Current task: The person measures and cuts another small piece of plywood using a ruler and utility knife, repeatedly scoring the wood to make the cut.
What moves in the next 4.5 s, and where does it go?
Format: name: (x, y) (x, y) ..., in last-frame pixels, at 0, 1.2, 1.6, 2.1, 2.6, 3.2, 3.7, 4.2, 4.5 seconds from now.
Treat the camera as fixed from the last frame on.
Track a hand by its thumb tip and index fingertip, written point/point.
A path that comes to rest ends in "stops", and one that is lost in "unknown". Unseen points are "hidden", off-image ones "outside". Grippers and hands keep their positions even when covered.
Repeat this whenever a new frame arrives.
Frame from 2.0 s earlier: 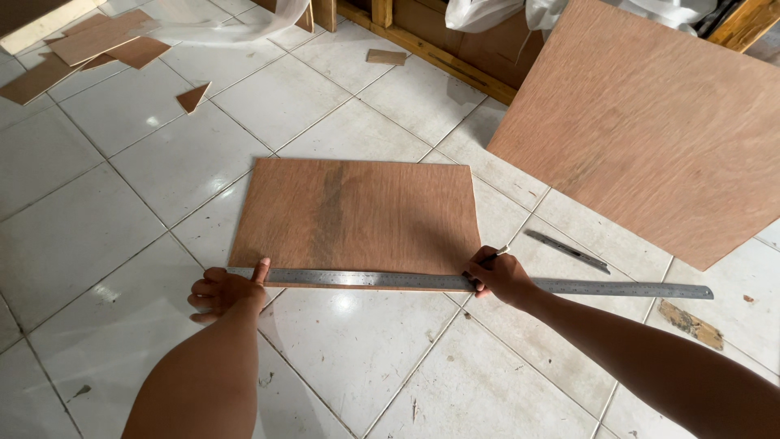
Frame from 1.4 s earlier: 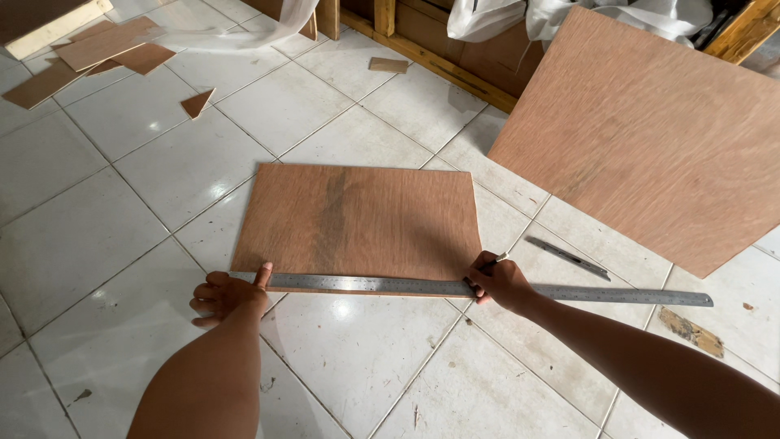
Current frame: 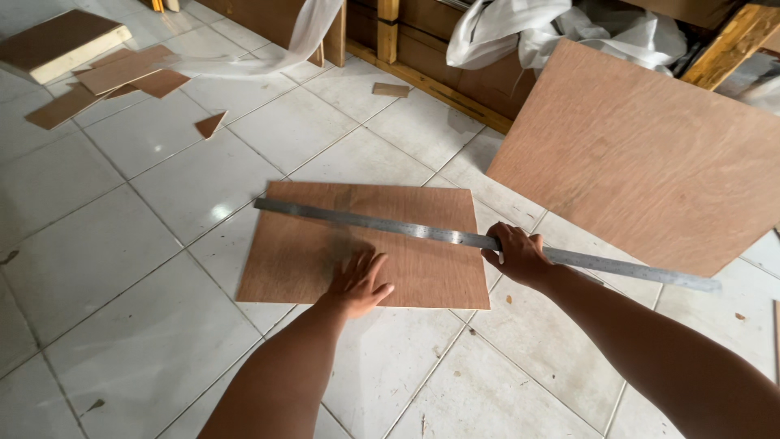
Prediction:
small plywood sheet with dark streak: (368, 243) (335, 332) (337, 351) stops
long steel ruler: (481, 241) (457, 274) (461, 273) (450, 281) (446, 282) (436, 285) stops
black pen with white end: hidden (485, 274) (495, 273) (493, 280) (484, 281) (477, 255) (463, 259) stops
left hand: (393, 286)/(390, 258) (291, 345)/(275, 301) (278, 359)/(264, 321) (237, 285)/(213, 292) (244, 278)/(208, 290) stops
right hand: (484, 253)/(489, 238) (478, 284)/(483, 268) (485, 285)/(489, 267) (485, 286)/(486, 286) (473, 289)/(470, 273) (455, 252)/(448, 253) (440, 269)/(438, 268) (444, 274)/(442, 271) (442, 276)/(441, 273)

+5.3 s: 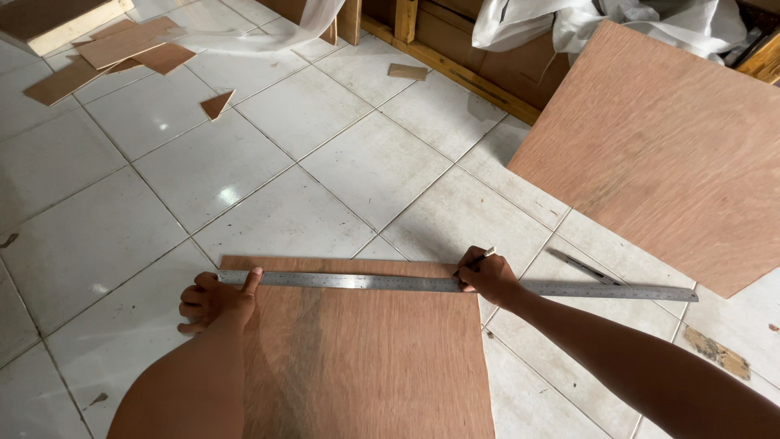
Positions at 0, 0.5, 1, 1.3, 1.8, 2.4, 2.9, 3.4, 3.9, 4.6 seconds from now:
small plywood sheet with dark streak: (342, 350) (342, 350) (321, 327) (305, 321) (304, 314) stops
long steel ruler: (456, 285) (459, 287) (476, 276) (428, 263) (415, 262) (421, 267) (413, 271) stops
black pen with white end: (480, 259) (494, 263) (501, 276) (505, 283) (511, 294) stops
utility knife: (584, 267) (584, 267) (584, 267) (584, 267) (584, 267) (555, 261) (449, 319) (426, 328) (426, 344) (426, 358)
left hand: (252, 267)/(214, 281) (292, 277)/(260, 262) (425, 362)/(432, 291) (414, 324)/(407, 276) (476, 299)/(473, 262) (416, 297)/(409, 248) (421, 297)/(415, 251) (419, 300)/(413, 248) (421, 302)/(400, 241) (418, 301)/(400, 245)
right hand: (458, 276)/(456, 272) (476, 268)/(471, 264) (481, 286)/(490, 281) (432, 292)/(440, 284) (525, 296)/(513, 267) (561, 281)/(550, 286) (442, 347)/(453, 343) (426, 360)/(437, 345) (432, 367)/(437, 347) (436, 390)/(444, 361)

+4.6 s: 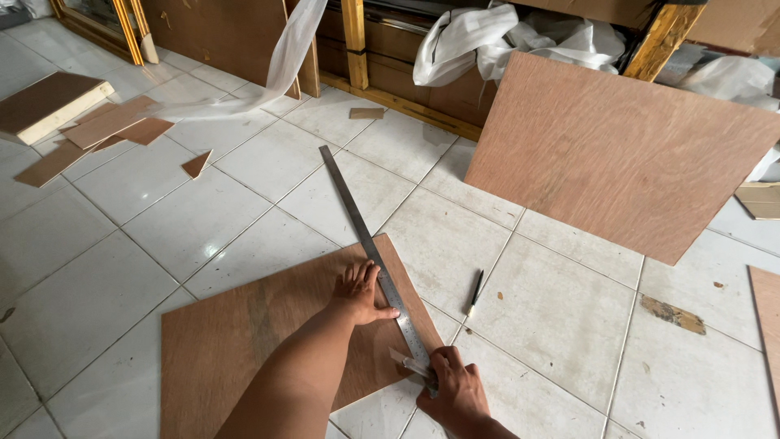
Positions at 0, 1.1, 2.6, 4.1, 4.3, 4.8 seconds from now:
utility knife: (413, 367) (423, 391) (429, 404) (437, 337) (421, 276) (384, 246)
right hand: (426, 395)/(430, 367) (430, 413)/(432, 384) (436, 424)/(439, 403) (429, 342)/(442, 344) (416, 291)/(423, 287) (389, 264)/(392, 261)

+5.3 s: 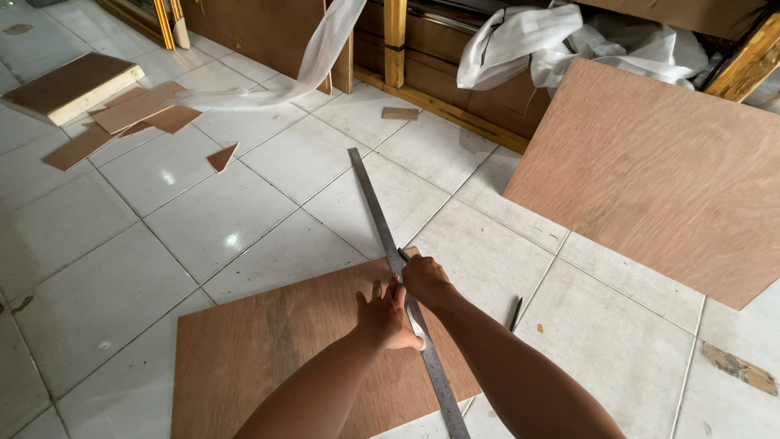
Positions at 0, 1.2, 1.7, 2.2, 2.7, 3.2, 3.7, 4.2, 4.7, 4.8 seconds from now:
utility knife: (406, 259) (422, 302) (449, 366) (467, 415) (492, 434) (431, 292) (405, 261) (402, 261) (420, 303) (423, 317)
right hand: (409, 277)/(416, 278) (427, 333)/(435, 333) (463, 402)/(469, 406) outside outside (434, 303)/(428, 307) (409, 276)/(415, 276) (411, 280)/(415, 281) (433, 332)/(437, 337) (436, 340)/(440, 346)

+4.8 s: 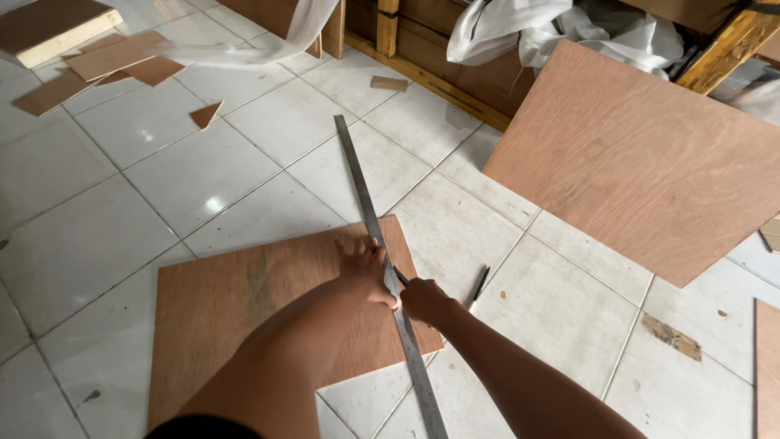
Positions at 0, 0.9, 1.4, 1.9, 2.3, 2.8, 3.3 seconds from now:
small plywood sheet with dark streak: (295, 311) (295, 311) (295, 311) (310, 307) (322, 327) (316, 317) (328, 303)
long steel ruler: (386, 265) (395, 270) (398, 277) (439, 252) (479, 241) stops
utility knife: (402, 278) (460, 359) (422, 278) (463, 267) (503, 272) (503, 272) hidden
left hand: (396, 305)/(381, 256) (400, 307)/(387, 250) (375, 278)/(369, 252) (333, 244)/(313, 232) (334, 232)/(310, 241) (353, 203)/(324, 230) (380, 175)/(351, 203)
right hand: (412, 300)/(415, 306) (461, 381)/(467, 393) (403, 324)/(422, 302) (465, 286)/(474, 287) (427, 285)/(439, 270) (444, 295)/(445, 273) (493, 277)/(501, 269)

